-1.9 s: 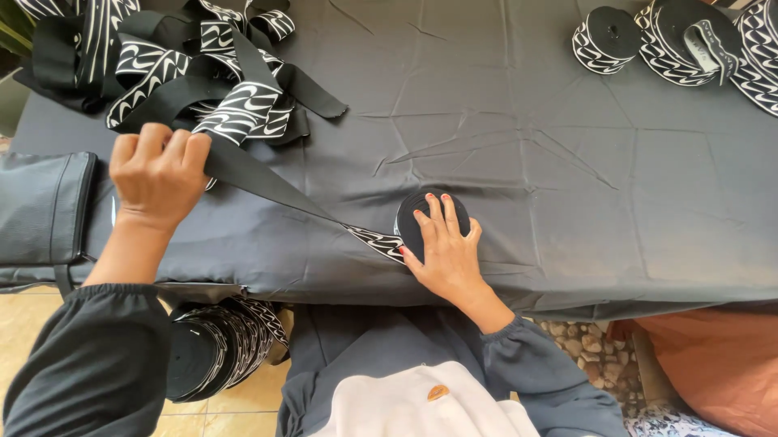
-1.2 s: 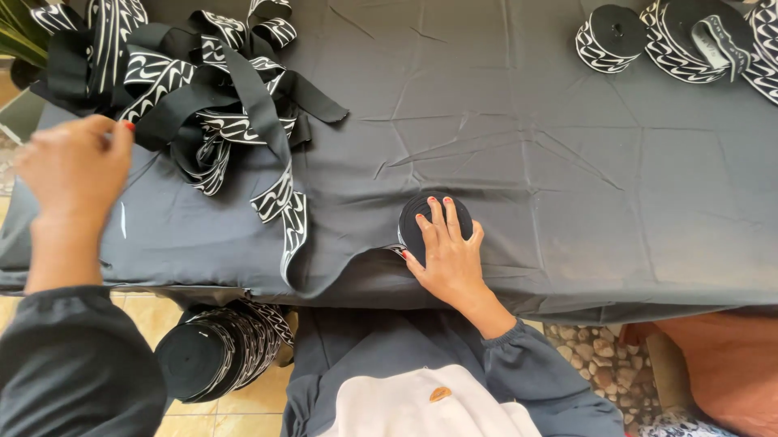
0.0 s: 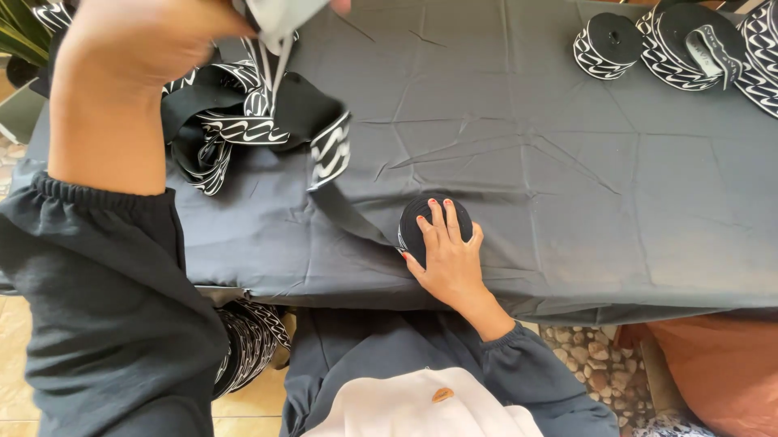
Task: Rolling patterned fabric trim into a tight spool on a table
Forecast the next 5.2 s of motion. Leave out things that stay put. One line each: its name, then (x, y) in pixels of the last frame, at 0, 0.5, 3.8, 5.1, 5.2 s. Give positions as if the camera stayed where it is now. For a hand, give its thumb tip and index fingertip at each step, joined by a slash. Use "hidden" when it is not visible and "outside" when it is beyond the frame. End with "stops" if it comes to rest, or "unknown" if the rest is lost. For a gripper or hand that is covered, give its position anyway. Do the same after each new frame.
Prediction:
right hand: (409, 254)/(421, 221) (406, 253)/(421, 221) (409, 253)/(424, 221) (457, 236)/(484, 206) (453, 234)/(487, 209)

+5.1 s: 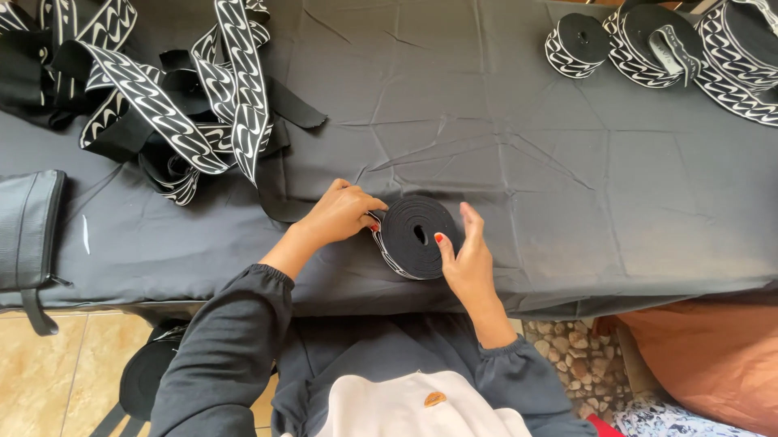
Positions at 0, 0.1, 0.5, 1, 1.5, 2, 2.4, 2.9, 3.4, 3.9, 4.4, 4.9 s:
left hand: (374, 224)/(378, 213) (375, 224)/(379, 214) (375, 245)/(369, 230) (375, 254)/(367, 238) (375, 247)/(373, 232) (386, 258)/(376, 243) (405, 276)/(380, 273) (406, 274)/(382, 273) (373, 249)/(359, 247) (369, 207)/(377, 200) (365, 205)/(391, 199) (366, 209)/(391, 202)
right hand: (436, 234)/(462, 204) (433, 233)/(466, 206) (420, 237)/(424, 201) (416, 246)/(388, 226) (417, 243)/(395, 210) (440, 236)/(452, 203) (420, 220)/(427, 178) (417, 236)/(415, 189) (416, 235)/(413, 191) (415, 238)/(411, 206) (368, 265)/(382, 207) (420, 241)/(451, 215)

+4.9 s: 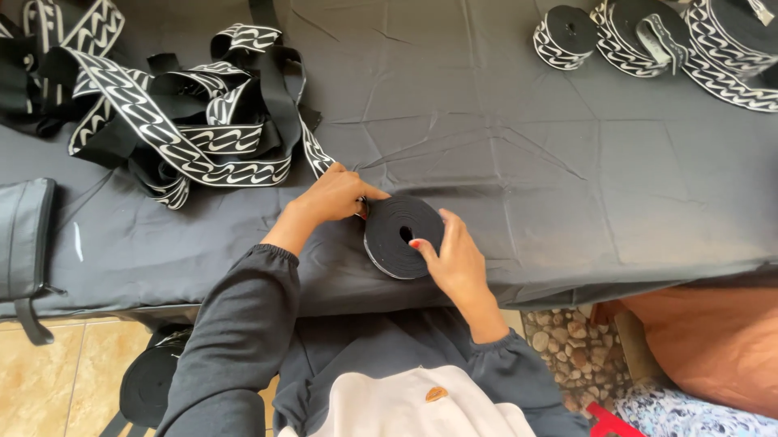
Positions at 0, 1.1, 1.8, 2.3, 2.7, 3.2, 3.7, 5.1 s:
left hand: (360, 208)/(385, 201) (383, 273)/(366, 263) (356, 248)/(348, 246) (362, 222)/(359, 220) (364, 231)/(369, 208) (367, 230)/(368, 211) (366, 230)/(368, 212) (350, 227)/(357, 215)
right hand: (414, 238)/(444, 211) (402, 233)/(371, 209) (410, 222)/(401, 189) (410, 227)/(385, 202) (395, 224)/(396, 180) (378, 248)/(388, 200) (375, 268)/(421, 199) (388, 294)/(368, 214)

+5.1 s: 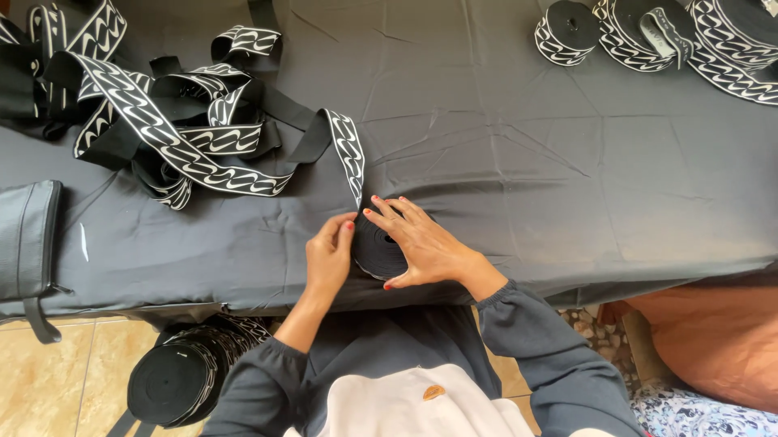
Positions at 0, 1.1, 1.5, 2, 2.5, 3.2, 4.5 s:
left hand: (348, 226)/(354, 213) (368, 213)/(377, 207) (382, 222)/(379, 206) (375, 267)/(354, 237) (359, 236)/(355, 214) (375, 221)/(377, 199) (344, 259)/(352, 238)
right hand: (385, 291)/(364, 211) (391, 285)/(395, 202) (410, 250)/(461, 214) (427, 219)/(436, 190) (406, 205)/(391, 194) (404, 234)/(427, 196) (357, 288)/(372, 207)

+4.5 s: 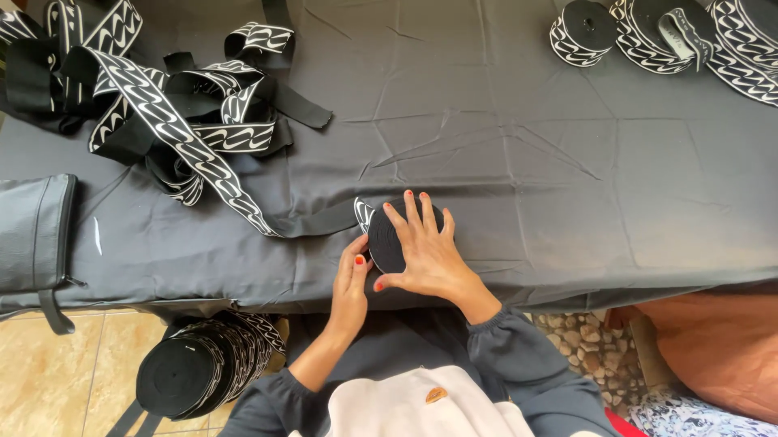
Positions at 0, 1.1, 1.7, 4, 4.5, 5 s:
loose black and white patterned trim: (194, 121) (193, 119) (191, 119) hidden (198, 100) (196, 117)
left hand: (359, 258)/(366, 237) (276, 239)/(279, 219) (205, 183)/(222, 154) unknown
right hand: (372, 287)/(387, 206) (387, 272)/(390, 207) (382, 267)/(393, 205) (384, 265)/(386, 208) (383, 268)/(386, 210) (387, 271)/(389, 211)

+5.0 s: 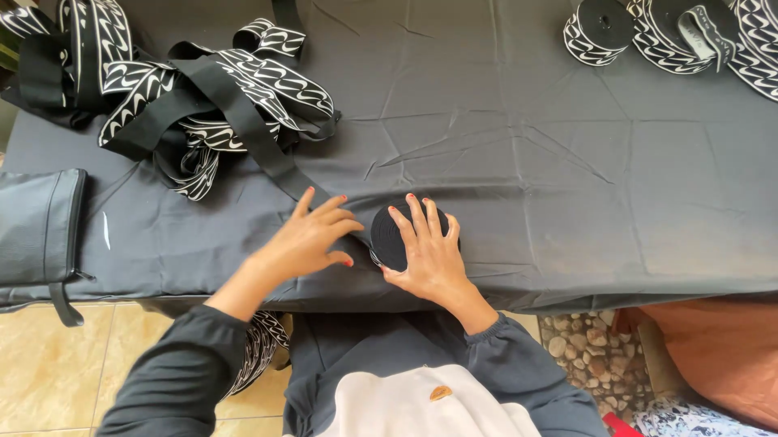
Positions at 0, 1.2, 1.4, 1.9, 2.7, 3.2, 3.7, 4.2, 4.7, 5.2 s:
left hand: (351, 263)/(355, 228) (370, 235)/(372, 212) (371, 226)/(378, 205) (375, 221)/(386, 208) (376, 258)/(370, 233) (381, 208)/(392, 201) (384, 206)/(391, 209) (376, 204)/(377, 203) (385, 212)/(394, 206) (382, 224)/(391, 203)
right hand: (388, 269)/(391, 209) (390, 272)/(389, 208) (395, 279)/(382, 214) (417, 246)/(436, 203) (409, 238)/(432, 202) (410, 237)/(422, 200) (406, 241)/(407, 191) (407, 244)/(395, 205) (405, 243)/(411, 186) (437, 253)/(452, 224)

